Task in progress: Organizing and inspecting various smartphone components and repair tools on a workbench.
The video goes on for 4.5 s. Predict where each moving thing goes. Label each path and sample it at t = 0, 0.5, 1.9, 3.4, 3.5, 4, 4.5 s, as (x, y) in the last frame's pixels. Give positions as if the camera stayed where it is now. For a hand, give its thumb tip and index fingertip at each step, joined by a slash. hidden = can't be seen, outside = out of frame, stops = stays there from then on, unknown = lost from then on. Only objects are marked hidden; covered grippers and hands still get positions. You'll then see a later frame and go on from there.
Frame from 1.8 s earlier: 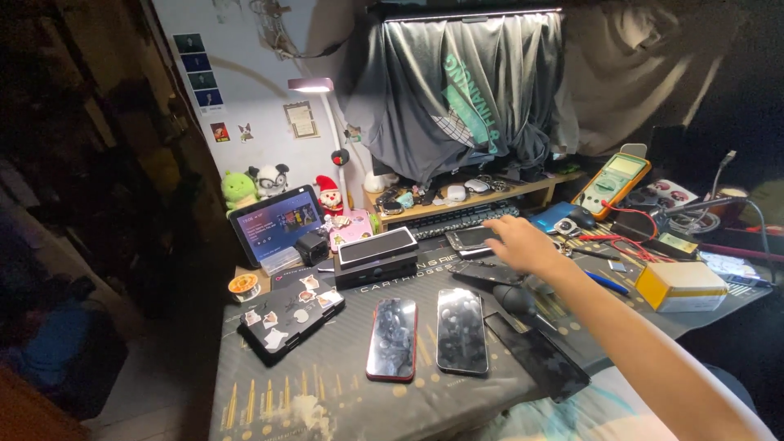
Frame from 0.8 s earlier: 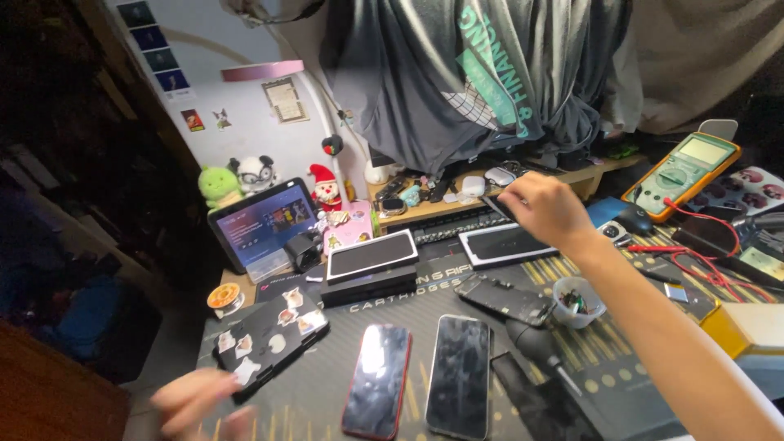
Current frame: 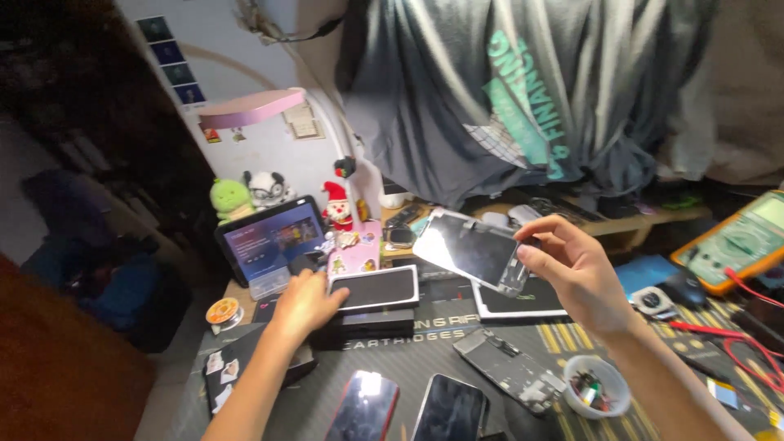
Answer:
detached phone screen panel: (472, 250) (405, 289) (357, 320) (307, 329) (299, 351) (268, 395) (277, 382)
white box tray with plain black insert: (374, 289) (370, 318) (363, 318) (305, 332) (298, 353) (270, 396) (277, 382)
opened phone chassis: (510, 370) (510, 370) (510, 370) (484, 358) (492, 357) (528, 281) (509, 288)
left hand: (344, 290)/(326, 284) (326, 294)/(324, 277) (320, 304)/(325, 283) (291, 319)/(297, 282) (282, 328)/(292, 287) (266, 407)/(295, 372) (269, 388)/(293, 394)
right hand: (521, 251)/(519, 237) (455, 280)/(448, 262) (406, 301)/(410, 271) (482, 383)/(481, 311) (492, 375)/(486, 305) (535, 305)/(515, 249) (521, 307)/(494, 265)

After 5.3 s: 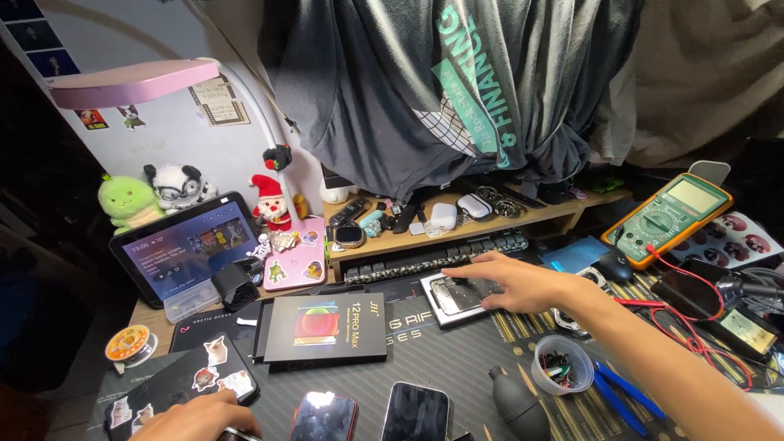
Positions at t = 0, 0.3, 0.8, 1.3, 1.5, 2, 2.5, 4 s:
white box tray with plain black insert: (239, 435) (242, 430) (250, 436) outside outside outside hidden hidden
opened phone chassis: (468, 293) (476, 287) (474, 289) (477, 297) (475, 311) (446, 343) stops
white box tray with printed black insert: (469, 298) (469, 298) (474, 292) (476, 300) (472, 313) (459, 324) stops
black 12 Pro Max box lid: (326, 326) (326, 326) (326, 326) (340, 332) (342, 329) (254, 380) outside outside
left hand: outside outside outside/(255, 431) (323, 382)/(334, 296) (336, 374)/(343, 283) outside/(224, 342) outside outside
right hand: (483, 307)/(444, 270) (502, 281)/(468, 240) (503, 285)/(475, 250) (494, 325)/(472, 262) (489, 343)/(464, 272) (412, 348)/(389, 284) (337, 390)/(295, 383) (271, 429)/(282, 397)

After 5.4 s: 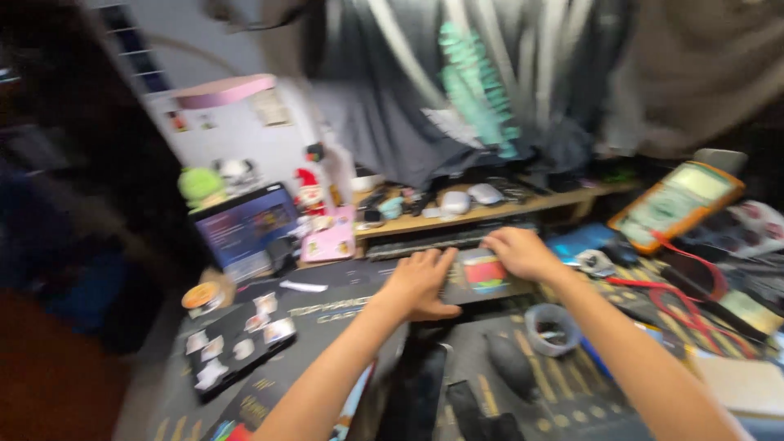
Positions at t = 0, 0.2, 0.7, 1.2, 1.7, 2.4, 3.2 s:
black X11 box lid: (478, 276) (472, 275) (470, 278) (422, 293) (412, 297) stops
flat blue packet: (579, 243) (579, 243) (579, 243) (579, 243) (579, 243) (564, 247) (545, 214)
left hand: (455, 316)/(452, 249) (455, 314)/(444, 253) (454, 313)/(444, 258) (377, 277)/(397, 251) (392, 297)/(383, 268) (541, 261)/(536, 252) (555, 228)/(552, 217)
right hand: (484, 238)/(483, 250) (475, 246)/(476, 252) (475, 254)/(477, 251) (549, 220)/(536, 218) (617, 263)/(598, 247) (590, 286)/(577, 249) (704, 257)/(669, 240)

